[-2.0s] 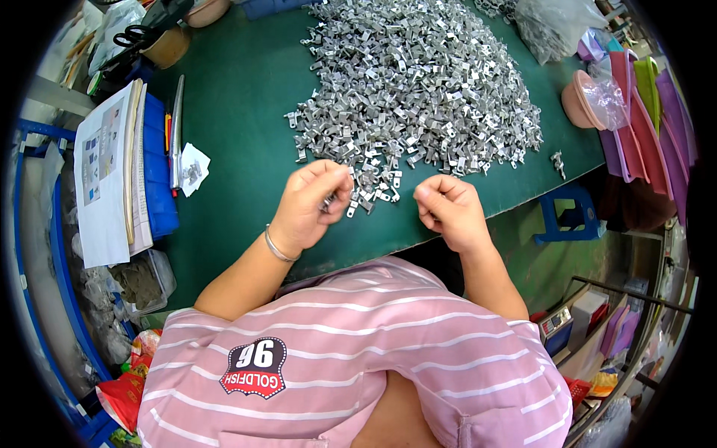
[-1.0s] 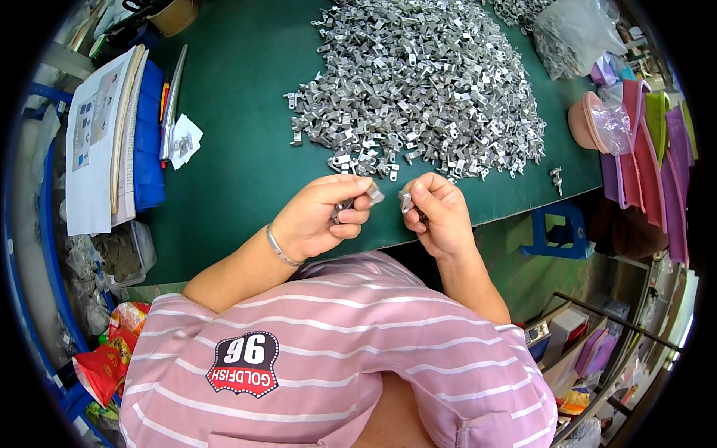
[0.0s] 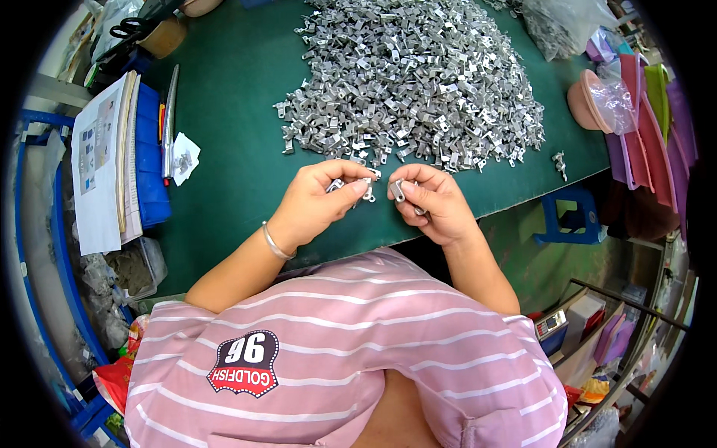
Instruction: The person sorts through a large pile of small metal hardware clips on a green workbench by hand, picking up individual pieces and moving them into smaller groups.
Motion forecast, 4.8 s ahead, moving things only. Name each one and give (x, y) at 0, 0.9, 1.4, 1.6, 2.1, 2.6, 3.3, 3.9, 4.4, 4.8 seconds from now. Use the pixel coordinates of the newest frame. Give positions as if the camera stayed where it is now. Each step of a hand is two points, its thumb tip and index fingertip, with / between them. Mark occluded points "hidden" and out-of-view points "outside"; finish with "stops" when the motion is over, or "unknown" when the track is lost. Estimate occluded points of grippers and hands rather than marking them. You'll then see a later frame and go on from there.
handful of metal clips: (336, 186) (320, 193) (320, 213) (317, 209) (324, 198) (331, 188) (324, 196) (319, 203) (322, 171) (322, 175)
handful of metal clips: (408, 198) (399, 165) (412, 189) (416, 192) (415, 190) (414, 187) (417, 185) (419, 183) (385, 177) (394, 169)
left hand: (363, 187)/(370, 178) (342, 190)/(347, 176) (336, 191)/(341, 188) (330, 183)/(334, 179) (359, 173)/(353, 163) (348, 184)/(347, 176) (355, 192)/(353, 179) (329, 175)/(335, 185) (336, 170)/(333, 163) (338, 170)/(336, 167)
right hand: (407, 185)/(394, 177) (385, 158)/(394, 156) (412, 177)/(396, 173) (417, 177)/(401, 174) (380, 183)/(385, 174) (390, 185)/(387, 176) (363, 166)/(366, 158) (422, 162)/(412, 163) (371, 179)/(377, 176) (367, 174)/(373, 174)

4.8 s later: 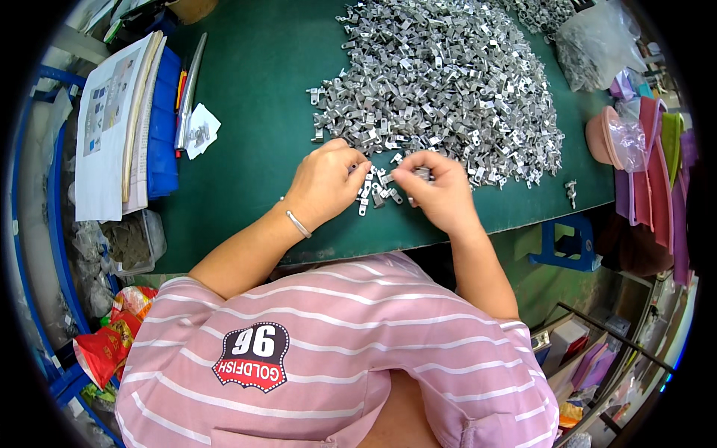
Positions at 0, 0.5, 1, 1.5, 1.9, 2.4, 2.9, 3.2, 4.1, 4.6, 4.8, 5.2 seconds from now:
handful of metal clips: (348, 170) (347, 176) (346, 184) (327, 163) (356, 185) (352, 178) (348, 171) (346, 167) (341, 198) (372, 179) (336, 196) (267, 231)
handful of metal clips: (422, 175) (411, 182) (432, 197) (443, 185) (427, 189) (437, 184) (419, 174) (423, 176) (439, 181) (425, 158) hidden hidden
left hand: (364, 166)/(362, 163) (361, 177)/(362, 171) (371, 185)/(375, 177) (359, 170)/(358, 164) (371, 186)/(365, 178) (388, 187)/(390, 173) (380, 179)/(383, 164) (377, 176)/(382, 160) (362, 167)/(376, 160) (371, 145)/(392, 142) (349, 134)/(372, 132) (256, 200)/(264, 208)
right hand: (396, 176)/(401, 176) (392, 182)/(395, 174) (430, 170)/(420, 161) (420, 183)/(418, 173) (408, 185)/(412, 174) (415, 173)/(414, 182) (402, 168)/(406, 159) (399, 164)/(406, 156) (444, 156)/(426, 157) (404, 142)/(402, 134) (365, 163)/(361, 153) (359, 202)/(355, 192)

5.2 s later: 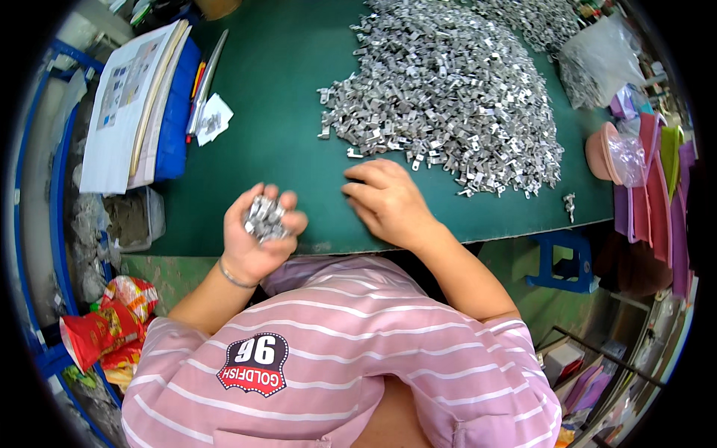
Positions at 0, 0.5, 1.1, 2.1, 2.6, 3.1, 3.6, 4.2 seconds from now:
small bunch of metal clips: hidden hidden hidden (386, 194) (381, 181) (389, 178) (383, 180) hidden
small bunch of metal clips: hidden hidden (413, 212) (401, 190) (409, 188) (417, 186) (425, 184) hidden
left hand: (258, 189)/(265, 196) (313, 227)/(327, 233) (315, 271)/(315, 262) (376, 197)/(384, 185) (374, 187)/(372, 177) (379, 177)/(384, 169) (365, 174)/(377, 169) (399, 169)/(401, 154)
right hand: (358, 200)/(354, 190) (430, 195)/(431, 189) (417, 211)/(409, 200) (414, 186)/(401, 185) (386, 198)/(402, 193) (417, 167)/(424, 165) (426, 174)/(413, 179) (415, 161)/(419, 154)

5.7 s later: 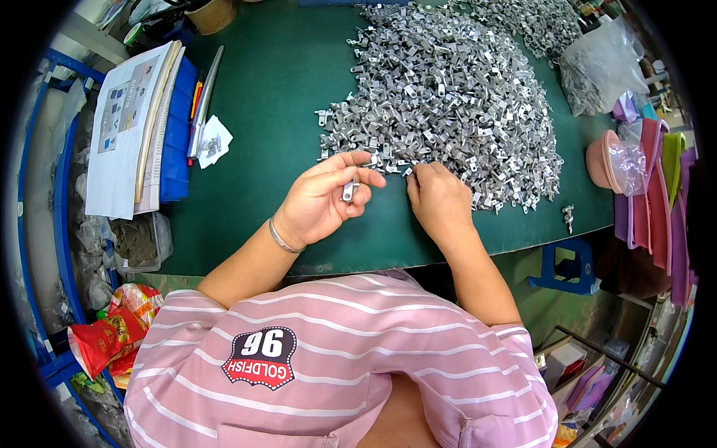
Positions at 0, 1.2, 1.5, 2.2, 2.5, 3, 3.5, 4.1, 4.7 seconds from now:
small bunch of metal clips: (350, 190) (370, 187) (371, 188) (330, 208) (303, 194) (335, 198) (370, 202) (360, 215) hidden
left hand: (346, 160)/(371, 158) (353, 185)/(361, 177) (356, 187)/(361, 180) (336, 181)/(342, 183) (330, 192)/(332, 188) (376, 197)/(375, 190) (373, 190)/(377, 197) (369, 193)/(377, 206) (363, 206)/(369, 198)
right hand: (414, 179)/(422, 182) (394, 182)/(374, 159) (399, 203)/(396, 184) outside (409, 153)/(411, 152) (419, 201)/(414, 183) (408, 202)/(404, 203) (406, 211)/(400, 213) (388, 219)/(384, 211)

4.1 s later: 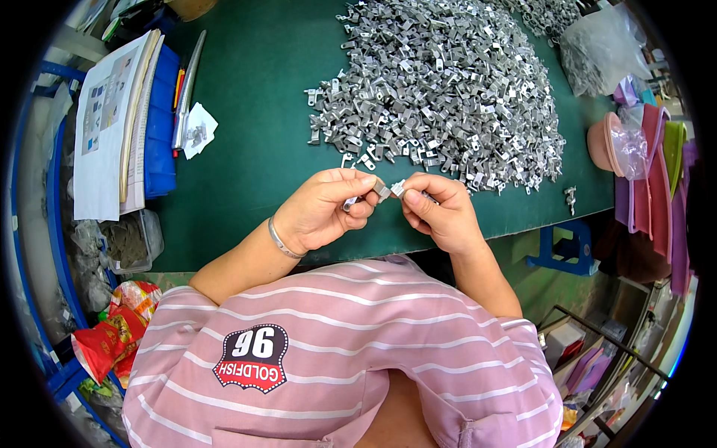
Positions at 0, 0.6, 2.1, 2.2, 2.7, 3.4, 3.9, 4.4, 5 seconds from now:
small bunch of metal clips: (356, 199) hidden hidden hidden (356, 185) (358, 188) (360, 191) (317, 192) (328, 168)
small bunch of metal clips: (412, 193) hidden hidden hidden hidden (391, 197) (410, 195) (427, 207) (419, 193)
left hand: (365, 175)/(374, 189) (359, 189)/(365, 180) (355, 175)/(340, 170) (357, 176)/(344, 172) (345, 192)/(348, 181) (359, 195)/(364, 179) (348, 181)/(362, 176) (321, 166)/(336, 171) (349, 170)/(341, 164)
right hand: (406, 194)/(398, 195) (385, 202)/(381, 194) (373, 169)/(382, 165) (370, 165)/(380, 158) (386, 179)/(394, 172) (380, 200)/(388, 191) (384, 197)/(382, 195) (430, 200)/(427, 196) (379, 166)/(384, 165)

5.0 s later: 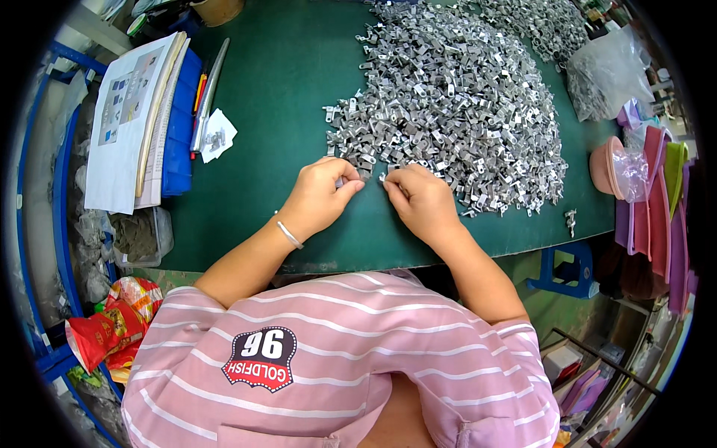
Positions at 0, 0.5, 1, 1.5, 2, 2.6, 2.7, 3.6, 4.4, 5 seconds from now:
small bunch of metal clips: (341, 183) (343, 196) (328, 147) (342, 169) (357, 193) (345, 177) (349, 177) (388, 181) (398, 200) (390, 207)
small bunch of metal clips: (426, 211) (421, 200) (424, 199) (426, 198) (429, 197) hidden hidden (432, 213) (450, 235) (441, 203)
left hand: (360, 186)/(353, 180) (367, 203)/(364, 200) (334, 148)/(328, 140) (355, 179)/(352, 179) (381, 196)/(378, 189) (360, 179)/(357, 171) (370, 191)/(365, 177) (383, 183)/(379, 178) (391, 201)/(390, 194) (381, 211)/(384, 205)
right hand: (389, 184)/(394, 183) (406, 204)/(404, 202) (384, 180)/(397, 177) (396, 183)/(401, 178) (402, 199)/(402, 202) (407, 178)/(412, 176) (405, 183)/(409, 180) (417, 212)/(419, 205) (446, 217)/(442, 214) (419, 193)/(421, 191)

